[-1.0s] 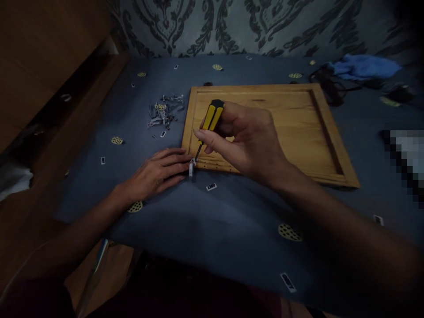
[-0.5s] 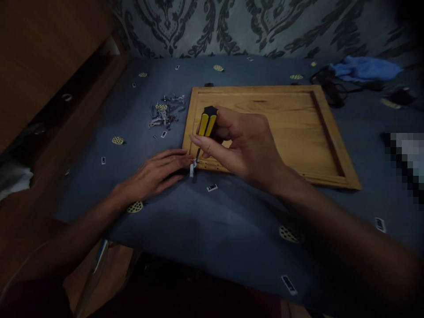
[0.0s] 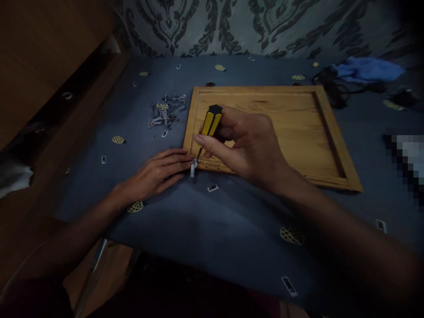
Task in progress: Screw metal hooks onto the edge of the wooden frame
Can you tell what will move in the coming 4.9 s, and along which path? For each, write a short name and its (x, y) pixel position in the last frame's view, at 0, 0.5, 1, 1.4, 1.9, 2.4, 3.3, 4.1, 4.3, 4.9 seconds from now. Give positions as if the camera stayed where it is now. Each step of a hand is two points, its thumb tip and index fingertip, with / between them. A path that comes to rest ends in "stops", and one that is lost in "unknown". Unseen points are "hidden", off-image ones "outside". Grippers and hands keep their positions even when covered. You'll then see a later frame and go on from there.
left hand: (183, 176)/(196, 166) (176, 163)/(180, 163) (164, 149)/(170, 151) (149, 140)/(156, 135) (154, 143)/(154, 145) (155, 141)/(154, 147) (173, 148)/(173, 150) (195, 151)/(198, 152) (198, 154)/(199, 158) (198, 181)/(193, 162)

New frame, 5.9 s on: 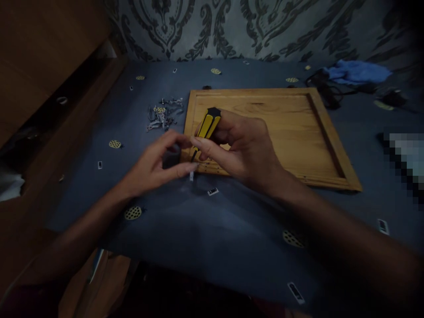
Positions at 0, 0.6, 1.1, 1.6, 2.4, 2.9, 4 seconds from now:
right hand: (184, 143)/(190, 144) (191, 139)/(199, 148) (213, 158)/(211, 164) unknown

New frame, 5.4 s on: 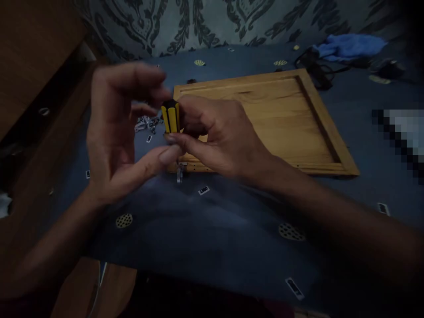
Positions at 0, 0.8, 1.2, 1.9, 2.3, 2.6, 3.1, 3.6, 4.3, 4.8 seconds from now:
yellow and black screwdriver: (172, 124) (174, 124) (193, 114) (189, 119) (227, 133) (240, 175) (232, 174) (230, 172) (223, 165) (188, 134)
left hand: (147, 143)/(175, 87) (187, 181)/(178, 168) (188, 183)/(178, 166) (187, 184)/(179, 165) (187, 183)/(183, 163) stops
right hand: (164, 136)/(178, 135) (163, 135)/(182, 137) (168, 125)/(200, 132) (167, 131)/(188, 133) (208, 140)/(223, 141) (224, 180)/(235, 174) (217, 179)/(226, 174) (215, 176)/(225, 171) (212, 171)/(217, 164) (166, 148)/(190, 145)

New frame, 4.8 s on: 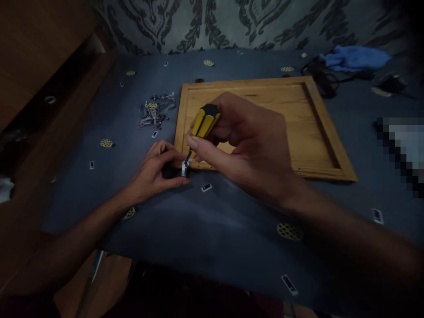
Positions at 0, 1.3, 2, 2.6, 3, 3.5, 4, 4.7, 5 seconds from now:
yellow and black screwdriver: (201, 128) (184, 116) (177, 123) (187, 109) (186, 113) (182, 117) (188, 106) (188, 115) (186, 119)
right hand: (179, 140)/(202, 139) (158, 132)/(187, 129) (149, 138)/(183, 134) (147, 125)/(193, 125) (150, 125)/(192, 127) (170, 134)/(186, 136) (165, 125)/(191, 124) (166, 128)/(191, 127) (172, 131)/(196, 127)

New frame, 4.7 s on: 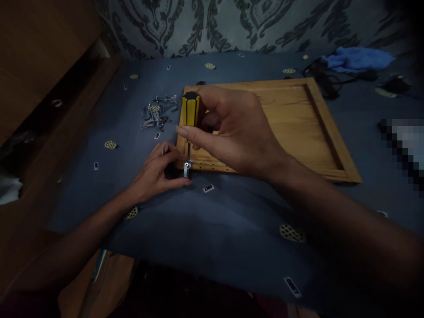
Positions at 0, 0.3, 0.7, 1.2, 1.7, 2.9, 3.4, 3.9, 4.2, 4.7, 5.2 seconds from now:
yellow and black screwdriver: (190, 117) (188, 121) (186, 123) (185, 124) (184, 128) (193, 118) (189, 124) (189, 123) (188, 123) (190, 124) (197, 108)
right hand: (169, 130)/(193, 128) (174, 133)/(198, 129) (171, 136)/(192, 133) (172, 138)/(194, 143) (168, 140)/(192, 140) (174, 137)/(188, 140) (176, 138)/(187, 143) (176, 136)/(182, 132) (169, 135)/(183, 136) (179, 135)/(155, 93) (177, 122)/(180, 108)

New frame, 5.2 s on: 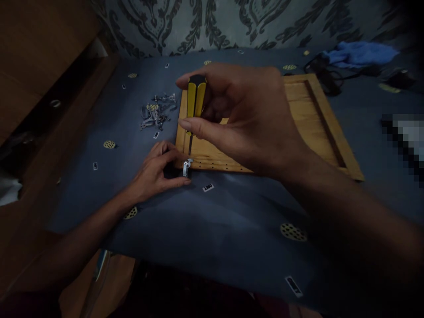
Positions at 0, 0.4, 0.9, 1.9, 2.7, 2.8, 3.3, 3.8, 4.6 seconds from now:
yellow and black screwdriver: (195, 106) (188, 118) (187, 120) (187, 123) (198, 97) (193, 105) (188, 118) (188, 121) (194, 119)
right hand: (175, 120)/(178, 106) (175, 129)/(180, 125) (174, 132)/(178, 127) (176, 141)/(152, 104) (179, 111)/(171, 62) (179, 116)/(169, 71) (172, 135)/(166, 112) (170, 135)/(178, 125) (179, 133)/(185, 125)

